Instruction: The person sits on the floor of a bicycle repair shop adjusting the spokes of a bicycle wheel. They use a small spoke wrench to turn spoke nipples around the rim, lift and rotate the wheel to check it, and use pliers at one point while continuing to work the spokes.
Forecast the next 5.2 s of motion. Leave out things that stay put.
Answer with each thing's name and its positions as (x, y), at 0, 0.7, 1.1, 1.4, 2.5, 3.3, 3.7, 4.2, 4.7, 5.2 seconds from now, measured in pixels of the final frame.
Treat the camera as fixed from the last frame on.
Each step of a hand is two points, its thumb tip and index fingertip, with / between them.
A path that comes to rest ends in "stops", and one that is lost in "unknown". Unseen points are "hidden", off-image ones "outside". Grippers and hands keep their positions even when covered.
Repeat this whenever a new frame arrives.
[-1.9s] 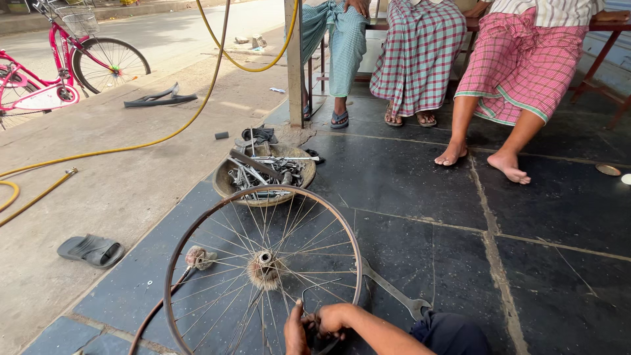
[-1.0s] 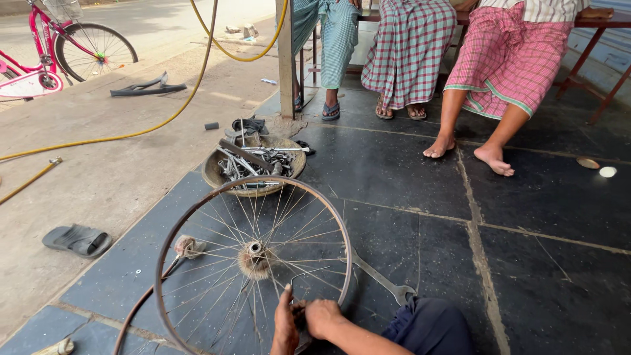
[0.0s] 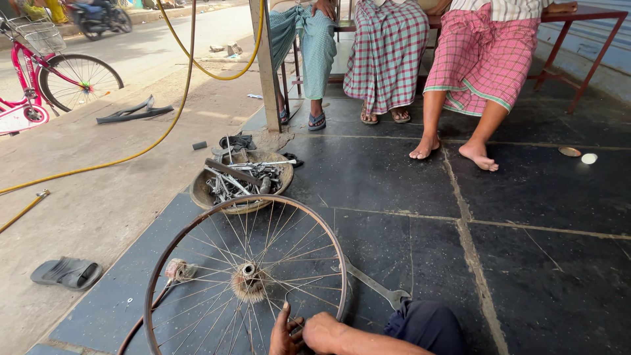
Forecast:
left hand: (286, 297)/(291, 302) (313, 300)/(312, 316) (317, 299)/(288, 310) (299, 294)/(284, 310) (307, 303)/(299, 323) (309, 312)/(298, 326) (311, 315)/(298, 324) (313, 323)/(299, 328) unknown
right hand: (314, 344)/(313, 341) (316, 335)/(315, 334) (314, 334)/(318, 333) (307, 335)/(308, 333) (305, 338)/(307, 338) (306, 342)/(309, 336) (306, 338)/(313, 335) (305, 337)/(310, 336) (299, 334)/(304, 331) (307, 315)/(304, 310)

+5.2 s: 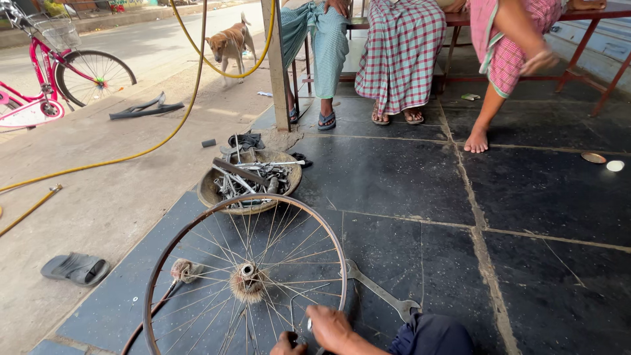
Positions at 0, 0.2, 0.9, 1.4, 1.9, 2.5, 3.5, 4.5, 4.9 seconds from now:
rusty spoked bicycle wheel: (246, 281) (249, 282) (251, 278) (253, 279) (253, 279) (252, 278) (255, 278) (261, 269) (259, 271)
small round metal spoke wrench: (310, 324) (316, 317) (323, 322) (326, 325) (324, 327) (318, 331) (325, 324) hidden hidden
left hand: (314, 335)/(298, 327) (309, 333)/(293, 328) (307, 326)/(295, 331) (306, 325)/(298, 332) (304, 323)/(297, 332) (306, 330)/(295, 332) (322, 332)/(313, 334) (303, 318)/(290, 320) (301, 318)/(284, 322)
right hand: (312, 321)/(309, 316) (316, 309)/(310, 306) (315, 327)/(317, 325) (321, 331)/(323, 324) (319, 329)/(322, 318) (313, 327)/(317, 313) (325, 328)/(328, 319) (331, 317)/(322, 309) (319, 330)/(324, 310)

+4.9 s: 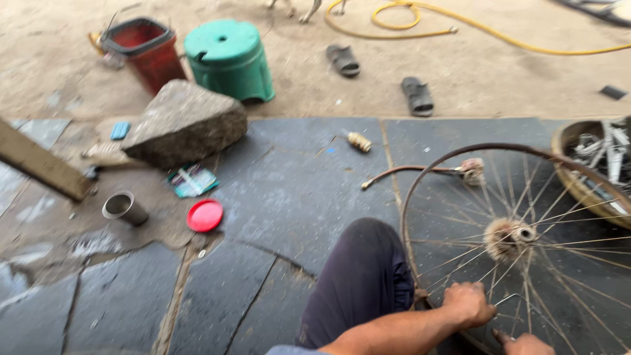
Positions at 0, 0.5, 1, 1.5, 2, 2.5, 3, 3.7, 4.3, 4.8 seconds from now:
left hand: (498, 309)/(479, 289) (512, 349)/(524, 340) (507, 350)/(508, 347) (501, 350)/(505, 347) (509, 351)/(511, 349) (510, 336)/(520, 323) (487, 353)/(475, 346) (493, 300)/(478, 282) (494, 304)/(479, 284) outside/(490, 336)
right hand: (486, 331)/(507, 331) (523, 315)/(535, 330) (534, 320)/(536, 332) (526, 325)/(527, 337) (518, 337)/(518, 334) (509, 334)/(516, 337) (498, 335)/(513, 347) (488, 338)/(513, 351) (490, 339)/(503, 350) outside/(507, 347)

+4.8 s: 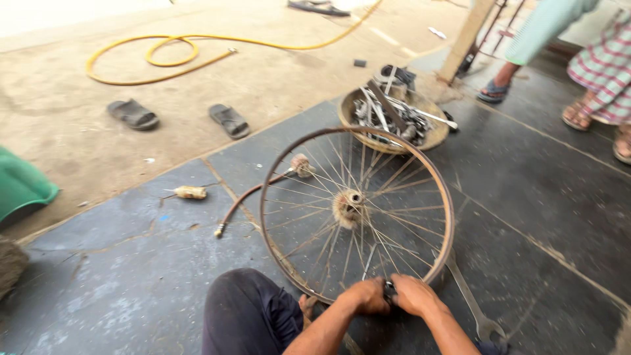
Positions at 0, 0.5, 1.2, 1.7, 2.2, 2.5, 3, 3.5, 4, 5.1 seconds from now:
rusty spoked bicycle wheel: (351, 208) (350, 207) (350, 206) (350, 206) (349, 207) (351, 207) (353, 210) (353, 210) (350, 210) (343, 186)
small round metal spoke wrench: (389, 288) (391, 288) (377, 284) (370, 283) hidden hidden hidden hidden hidden hidden
left hand: (392, 312)/(383, 286) (390, 298)/(386, 283) (374, 271)/(369, 264) (376, 260)/(367, 267) (375, 259)/(367, 267) (377, 259)/(369, 267) (379, 257)/(370, 267) (378, 280)/(369, 274) (373, 305)/(373, 276) (362, 275)/(352, 249)
right hand: (396, 295)/(396, 285) (393, 291)/(392, 283) (382, 282)/(377, 279) (377, 276)/(375, 278) (369, 284)/(371, 284) (366, 284)/(366, 284) (367, 290)/(368, 288) (392, 272)/(399, 268) (460, 315)/(477, 305) (461, 332)/(474, 325)

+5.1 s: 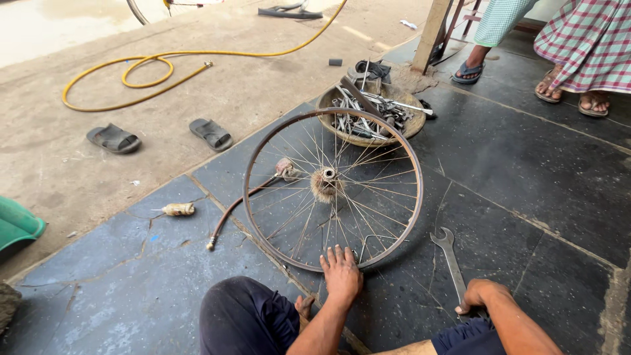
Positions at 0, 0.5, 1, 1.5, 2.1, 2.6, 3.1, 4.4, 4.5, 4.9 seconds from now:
rusty spoked bicycle wheel: (328, 184) (328, 184) (328, 184) (329, 183) (352, 233) (371, 274) (365, 272) (331, 195) (330, 189) (327, 190)
large double open-ended wrench: (455, 270) (452, 269) (436, 253) (464, 254) (462, 264) hidden hidden (457, 284) stops
left hand: (358, 269)/(344, 245) (358, 275)/(344, 254) (359, 273)/(344, 250) (364, 280)/(350, 254) (380, 295)/(371, 268) (391, 297)/(379, 269) (388, 301)/(381, 272) (358, 262)/(351, 255) (355, 257)/(344, 249) (347, 265)/(341, 267)
right hand: (460, 313)/(472, 303) (464, 312)/(472, 302) (439, 278)/(438, 273) (484, 269)/(482, 270) (436, 249)/(445, 259) unknown

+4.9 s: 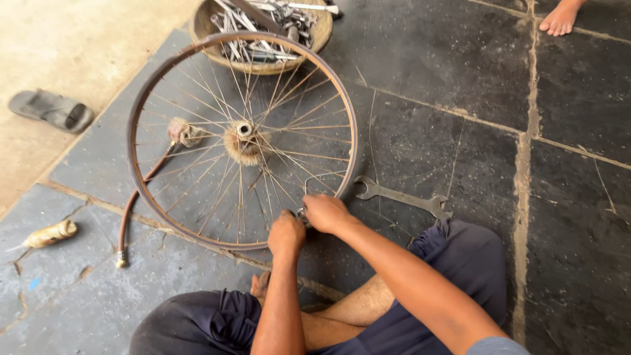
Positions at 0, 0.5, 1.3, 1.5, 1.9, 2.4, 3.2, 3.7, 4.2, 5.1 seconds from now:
left hand: (295, 215)/(290, 217) (299, 210)/(285, 178) (315, 213)/(298, 220) (308, 210)/(296, 216) (306, 206)/(300, 213) (310, 208)/(297, 211) (283, 190)/(272, 189) (297, 187)/(282, 184) (296, 191)/(282, 188) (324, 213)/(320, 200)
right hand: (305, 213)/(308, 207) (332, 202)/(331, 195) (319, 203)/(314, 196) (315, 206)/(307, 195) (297, 207)/(288, 196) (295, 214)/(284, 202) (301, 195)/(302, 193) (312, 209)/(315, 203) (317, 209)/(315, 208) (326, 210)/(324, 207)

